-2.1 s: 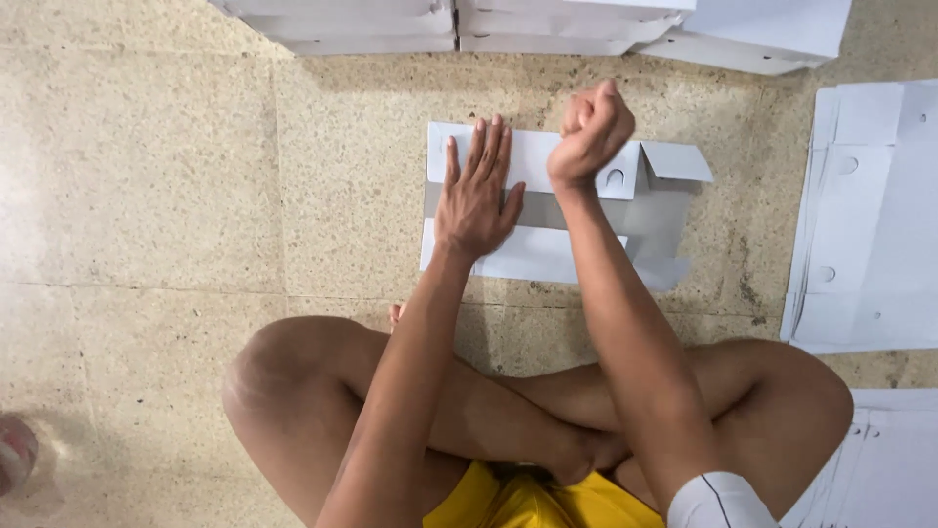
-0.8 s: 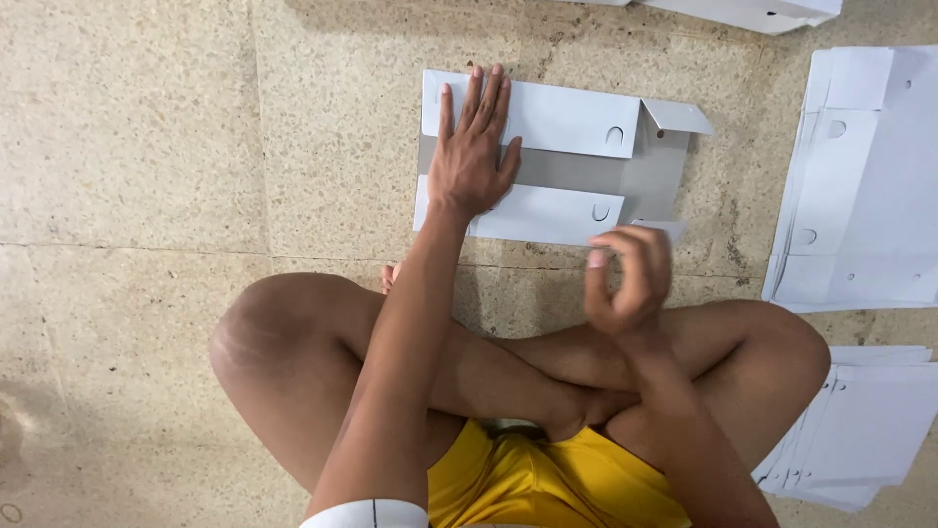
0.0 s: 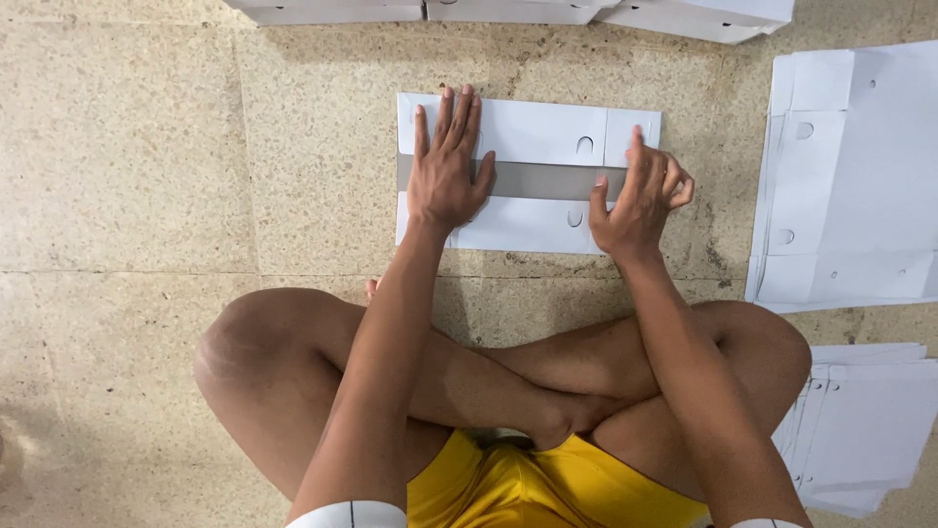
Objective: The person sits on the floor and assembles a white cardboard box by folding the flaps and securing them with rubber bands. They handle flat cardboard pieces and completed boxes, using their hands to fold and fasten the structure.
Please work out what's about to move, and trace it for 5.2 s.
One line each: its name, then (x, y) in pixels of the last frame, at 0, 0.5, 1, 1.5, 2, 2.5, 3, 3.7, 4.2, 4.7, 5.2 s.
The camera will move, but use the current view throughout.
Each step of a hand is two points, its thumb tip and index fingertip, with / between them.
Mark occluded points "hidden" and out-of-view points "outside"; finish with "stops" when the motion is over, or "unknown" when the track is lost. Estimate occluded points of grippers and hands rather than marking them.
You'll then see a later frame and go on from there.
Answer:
white foldable cardboard box: (528, 177) (527, 180) (530, 181) (532, 183) (536, 180) (540, 181) (538, 201) (529, 196) (539, 199) stops
left hand: (494, 152)/(477, 95) (495, 156)/(489, 102) (495, 157)/(496, 107) (494, 161)/(495, 106) (468, 159)/(463, 108) (472, 160)/(440, 102) (407, 286)/(397, 235) (416, 218)/(419, 205) (430, 233)/(440, 213) (450, 248)/(468, 235) (474, 242)/(469, 202)
right hand: (605, 180)/(636, 131) (598, 180)/(615, 131) (594, 185)/(596, 133) (604, 183)/(612, 132) (634, 175)/(656, 136) (641, 172)/(685, 128) (646, 300)/(678, 253) (629, 250)/(646, 242) (627, 261)/(638, 249) (615, 265)/(616, 248) (604, 267)/(607, 254)

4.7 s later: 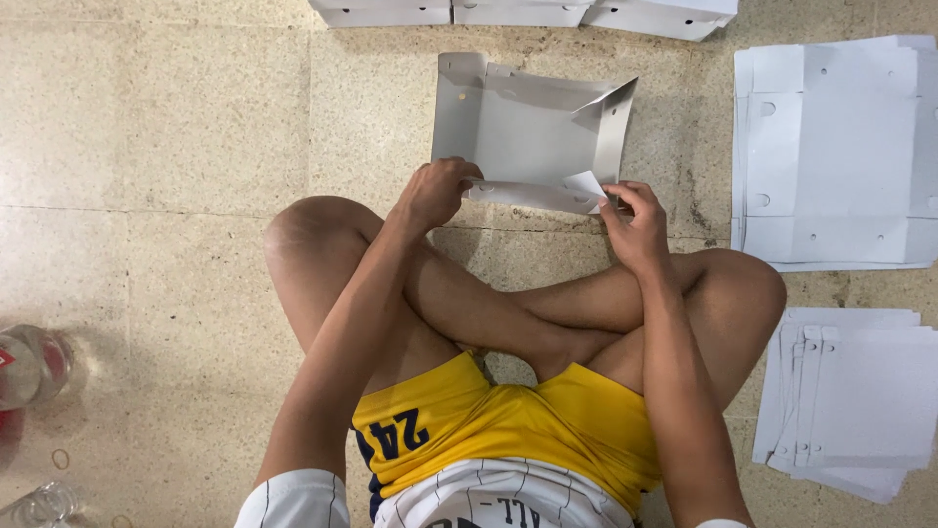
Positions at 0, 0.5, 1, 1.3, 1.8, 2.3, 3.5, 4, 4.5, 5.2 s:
white foldable cardboard box: (532, 136) (535, 136) (536, 139) (536, 140) (544, 142) (549, 133) (562, 170) (552, 177) (535, 174) (519, 157)
left hand: (465, 185)/(481, 178) (484, 166)/(481, 144) (483, 84)/(471, 90) (446, 98)/(411, 57) (468, 139)/(450, 122) (497, 217)/(495, 176) (545, 254)/(548, 244) (534, 275)/(531, 279) (509, 268)/(519, 264) (536, 267)/(549, 237)
right hand: (602, 199)/(604, 188) (594, 205)/(598, 200) (592, 202)/(597, 195) (589, 210)/(598, 200) (590, 214)/(597, 206) (589, 213)/(587, 170) (558, 249)/(610, 214) (657, 211)/(670, 191) (625, 220)/(627, 203) (549, 239)/(552, 228)

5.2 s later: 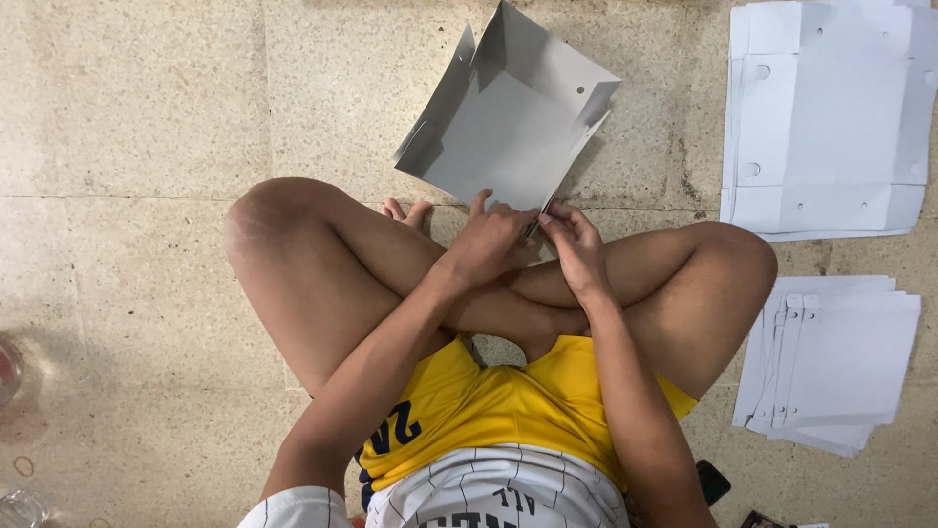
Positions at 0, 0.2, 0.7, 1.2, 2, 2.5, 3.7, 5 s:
left hand: (526, 248)/(540, 215) (523, 247)/(530, 220) (522, 239)/(524, 221) (519, 220)/(526, 217) (522, 225)/(523, 224) (522, 226)/(522, 227) (515, 230)/(520, 225) (524, 237)/(520, 207)
right hand: (539, 218)/(542, 206) (542, 221)/(536, 229) (544, 227)/(535, 238) (540, 223)/(539, 239) (542, 232)/(542, 250) (539, 233)/(538, 249) (540, 233)/(534, 237) (520, 241)/(522, 227)

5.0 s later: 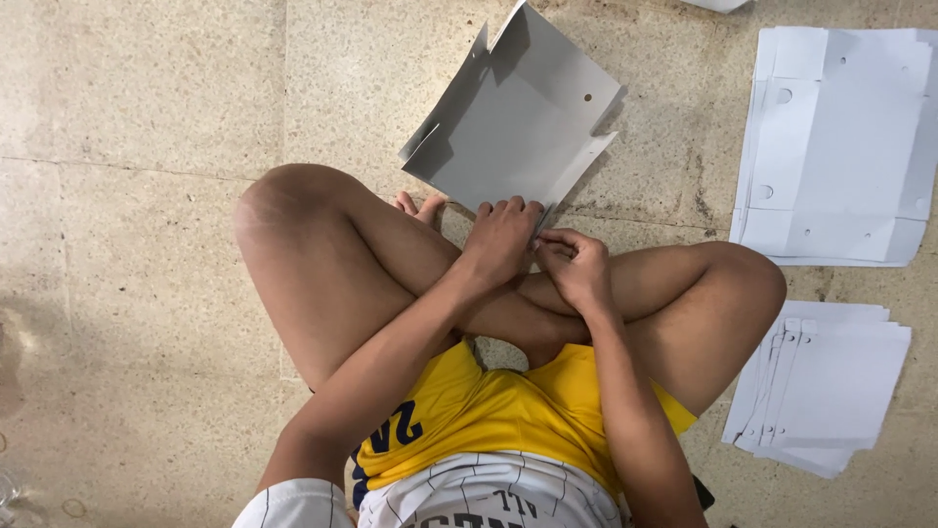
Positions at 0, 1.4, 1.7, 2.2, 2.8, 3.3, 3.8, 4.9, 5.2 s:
white foldable cardboard box: (513, 125) (493, 153) (501, 149) (488, 142) (493, 144) (485, 149) (467, 155) stops
left hand: (537, 242)/(535, 211) (523, 236)/(529, 182) (544, 232)/(559, 206) (534, 237)/(552, 209) (546, 228)/(581, 191) (555, 202)/(578, 189) (537, 196)/(555, 195) (545, 202)/(565, 201) (548, 201)/(563, 197)
right hand: (534, 246)/(536, 232) (609, 183)/(597, 166) (587, 224)/(608, 178) (575, 194)/(572, 188) (585, 204)/(583, 196) (587, 215)/(585, 199) (574, 213)/(571, 199) (578, 210)/(581, 208) (570, 212)/(577, 207)

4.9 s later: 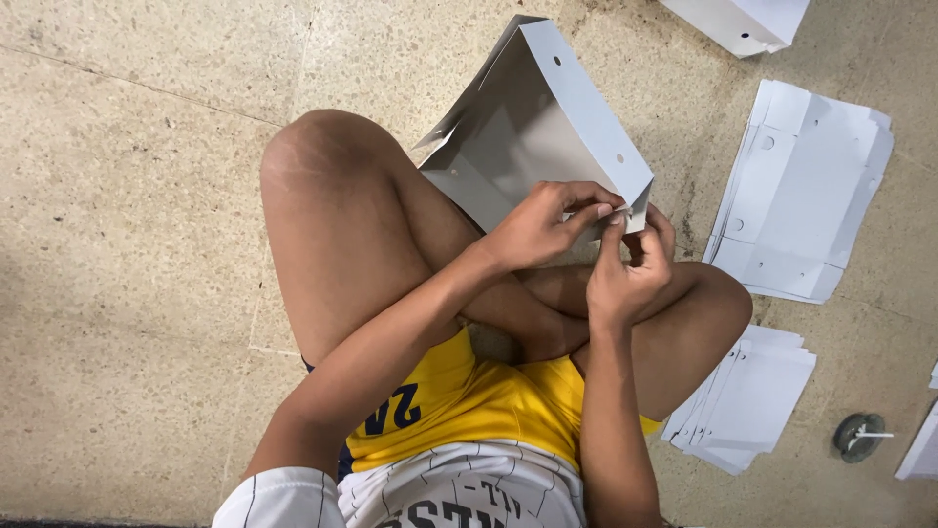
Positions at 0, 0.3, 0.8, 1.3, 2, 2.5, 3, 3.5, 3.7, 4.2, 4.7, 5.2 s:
white foldable cardboard box: (531, 144) (530, 142) (532, 146) (535, 155) (556, 156) (579, 118) (567, 131) (538, 135) (538, 138) (540, 127) (538, 121) (539, 119)
left hand: (607, 206)/(624, 208) (604, 205)/(617, 204) (607, 215)/(609, 204) (614, 230)/(613, 198) (546, 245)/(553, 244) (527, 236)/(541, 221) (534, 235)/(569, 210) (554, 243)/(553, 220) (556, 245)/(547, 222) (558, 236)/(552, 217) (554, 230)/(550, 217) (559, 219)/(554, 210)
right hand: (619, 219)/(622, 216) (613, 219)/(620, 215) (610, 230)/(617, 214) (594, 238)/(663, 200) (643, 237)/(663, 214) (649, 221)/(671, 199) (671, 215)/(682, 200) (590, 227)/(577, 224) (589, 217)/(581, 213) (581, 223)/(569, 223) (572, 219)/(561, 222) (581, 218)/(566, 222)

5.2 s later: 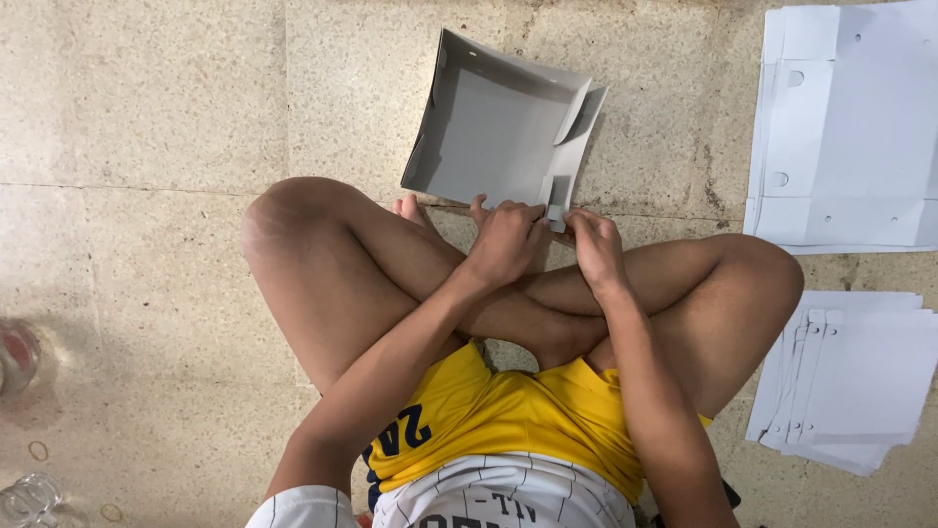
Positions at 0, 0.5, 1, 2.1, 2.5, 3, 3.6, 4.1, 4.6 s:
right hand: (563, 214)/(552, 221) (546, 214)/(541, 222) (548, 216)/(544, 218) (542, 225)/(544, 224) (561, 224)/(556, 221) (558, 223)/(554, 221) (547, 222)/(545, 216) (543, 233)/(545, 218) (549, 234)/(545, 223)

